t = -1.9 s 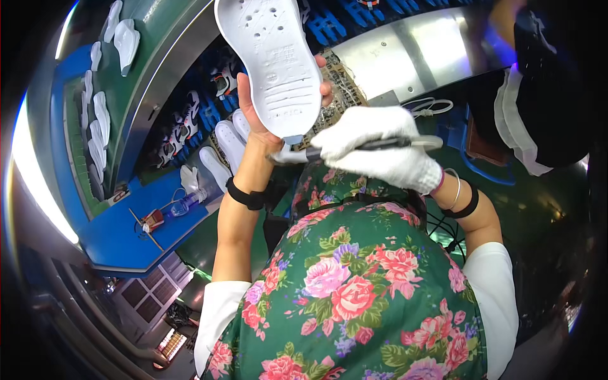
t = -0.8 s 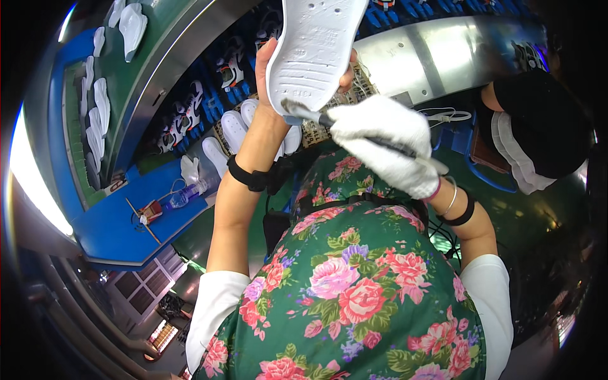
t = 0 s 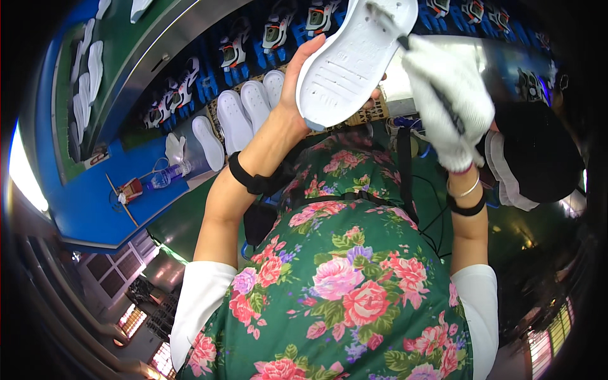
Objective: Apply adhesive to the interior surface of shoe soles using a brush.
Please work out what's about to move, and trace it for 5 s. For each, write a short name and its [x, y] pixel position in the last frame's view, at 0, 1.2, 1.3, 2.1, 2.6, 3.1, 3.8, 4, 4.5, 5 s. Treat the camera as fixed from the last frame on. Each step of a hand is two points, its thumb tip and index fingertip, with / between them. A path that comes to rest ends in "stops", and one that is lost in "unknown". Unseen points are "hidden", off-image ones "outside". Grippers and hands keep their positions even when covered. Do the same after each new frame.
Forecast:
glue brush with black handle: [418, 59] [404, 121] [412, 118] [403, 99] [396, 102] [393, 104] [397, 100] [391, 102] stops
white shoe sole: [353, 55] [366, 32] [366, 30] outside outside outside outside outside outside hidden
left hand: [315, 34]/[374, 44] [325, 9]/[381, 28] [326, 9]/[381, 27] outside outside outside outside outside outside outside
right hand: [419, 69]/[417, 58] [411, 138]/[417, 128] [424, 130]/[428, 118] [422, 108]/[422, 96] [413, 108]/[415, 97] [407, 109]/[407, 99] [411, 104]/[410, 95] [405, 106]/[403, 96] stops

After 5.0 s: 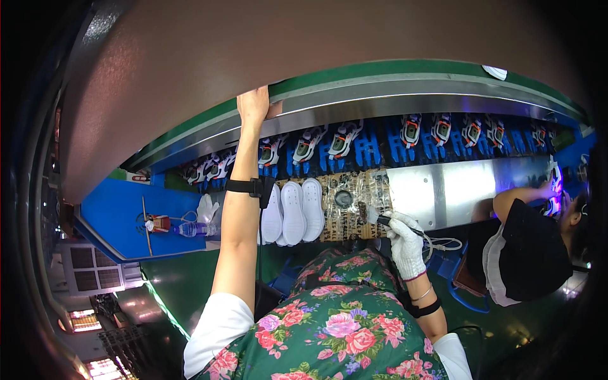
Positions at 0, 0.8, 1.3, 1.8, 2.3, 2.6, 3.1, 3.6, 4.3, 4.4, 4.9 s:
white shoe sole: hidden hidden hidden hidden hidden hidden [279, 99] [287, 99] [280, 111] [275, 110] [258, 86]
left hand: [266, 72]/[254, 75] [267, 81]/[254, 80] [250, 79]/[255, 83] [251, 79]/[252, 85] [285, 68]/[262, 59] [268, 69]/[251, 64] [306, 107]/[245, 96] [307, 102]/[250, 95] [313, 131]/[251, 101] [309, 130]/[247, 100] [278, 86]/[236, 78]

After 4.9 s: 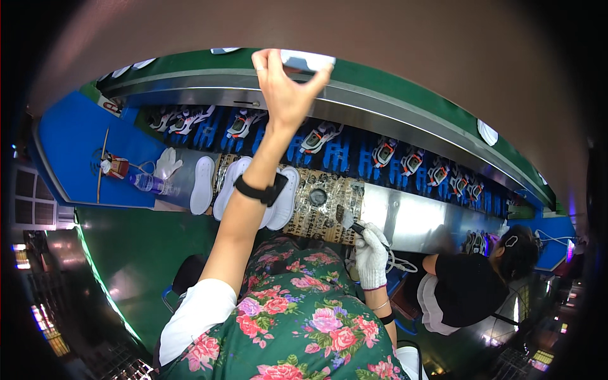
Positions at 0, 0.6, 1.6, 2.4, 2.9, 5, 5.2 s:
glue brush with black handle: [358, 228] [358, 232] [374, 240] [392, 215] [375, 215] [364, 251] [353, 251]
white shoe sole: [308, 60] [297, 54] [398, 81] [356, 212] [368, 189] [345, 181] [345, 181]
left hand: [328, 70]/[289, 40] [317, 55]/[296, 25] [371, 88]/[369, 76] [328, 178]/[374, 189] [328, 182]/[379, 186] [308, 152]/[366, 183] [315, 147]/[365, 169]
right hand: [368, 233]/[368, 224] [368, 238]/[369, 230] [380, 246]/[382, 240] [389, 224]/[397, 214] [376, 235]/[382, 221] [360, 262]/[367, 253] [353, 270]/[356, 264]

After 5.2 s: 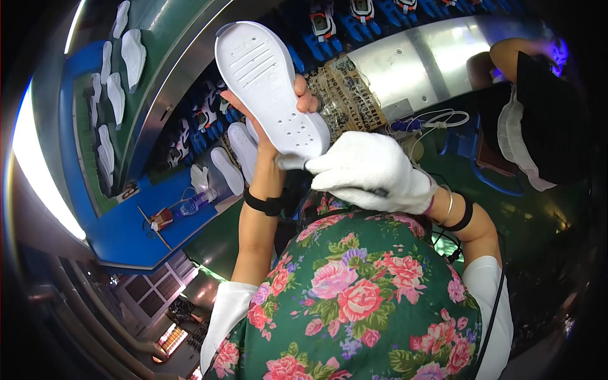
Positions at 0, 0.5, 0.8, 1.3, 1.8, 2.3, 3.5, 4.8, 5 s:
glue brush with black handle: [313, 165] [314, 171] [322, 167] [367, 87] [368, 113] [327, 51] [322, 109] [352, 132] [336, 156]
white shoe sole: [271, 93] [301, 91] [315, 96] [323, 94] [319, 92] [328, 94] [298, 69] [316, 70] [320, 71]
left hand: [214, 100]/[279, 64] [240, 73]/[327, 69] [270, 63]/[338, 81] [299, 78]/[330, 69] [278, 106]/[328, 81] [298, 97]/[350, 79] [265, 79]/[318, 48] [263, 78]/[335, 50] [270, 73]/[341, 53]
right hand: [334, 186]/[325, 181] [343, 193]/[331, 186] [340, 185]/[330, 177] [369, 96]/[362, 78] [370, 125]/[366, 110] [359, 107]/[339, 82] [342, 140]/[325, 127] [365, 150]/[356, 142] [356, 178]/[345, 174]

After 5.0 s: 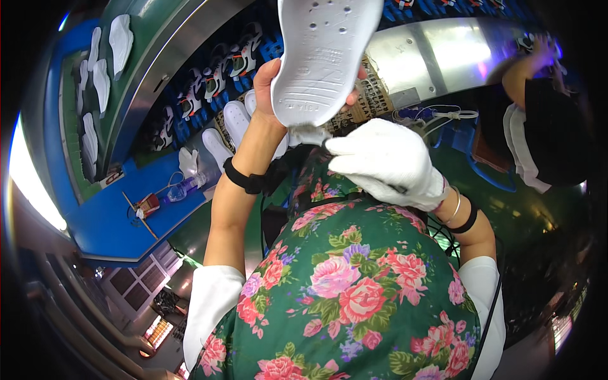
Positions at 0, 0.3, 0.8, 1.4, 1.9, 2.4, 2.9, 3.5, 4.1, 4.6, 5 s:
glue brush with black handle: [333, 144] [343, 126] [325, 137] [366, 62] [369, 82] [366, 103] [387, 103] [414, 98] [409, 89] [385, 60] [365, 60]
white shoe sole: [321, 55] [341, 59] [319, 53] [326, 64] [180, 38] [129, 12] stops
white shoe sole: hidden hidden hidden hidden hidden hidden hidden hidden outside [326, 92] [339, 97]
left hand: [267, 55]/[344, 38] [274, 51]/[352, 56] [254, 50]/[352, 39] [290, 62]/[346, 56] [132, 98]/[189, 19] outside unknown
right hand: [353, 168]/[341, 163] [361, 148]/[356, 141] [346, 164]/[332, 160] [372, 75]/[360, 59] [393, 96]/[391, 80] [368, 106]/[364, 95] [387, 106]/[384, 99] [413, 100]/[410, 93] [406, 89]/[403, 79] [405, 64]/[400, 46] [377, 78]/[374, 53]

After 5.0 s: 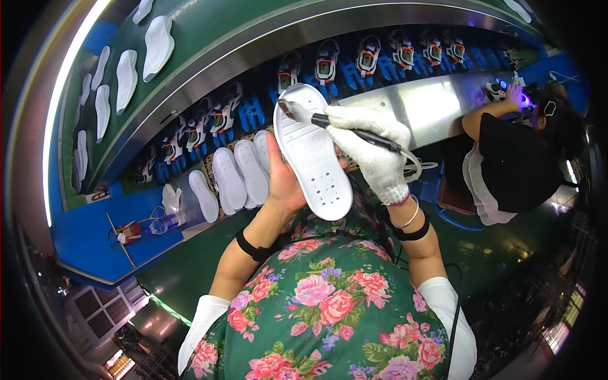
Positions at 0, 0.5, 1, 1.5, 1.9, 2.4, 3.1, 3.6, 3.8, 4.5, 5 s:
glue brush with black handle: [331, 123] [307, 152] [335, 140] [315, 154] [321, 161] [334, 150] [336, 159] [325, 184] [339, 181] [350, 160] [356, 127]
white shoe sole: [312, 152] [308, 143] [305, 168] [297, 155] [303, 138] [297, 125] [302, 115] [322, 129] [325, 131] [323, 151] [325, 133]
left hand: [261, 136]/[325, 129] [272, 137]/[320, 127] [267, 147]/[312, 137] [261, 141]/[300, 131] [265, 121]/[323, 114] [256, 113]/[321, 109] [253, 96]/[323, 95] [285, 92]/[344, 111] [293, 96]/[343, 115] [295, 144]/[321, 138] [292, 135]/[335, 128]
right hand: [338, 136]/[337, 118] [320, 174]/[308, 159] [337, 156]/[336, 140] [327, 179]/[318, 168] [337, 188]/[330, 177] [341, 178]/[337, 165] [347, 181]/[346, 169] [339, 205]/[330, 198] [344, 195]/[339, 186] [354, 165]/[351, 158] [364, 144]/[362, 129]

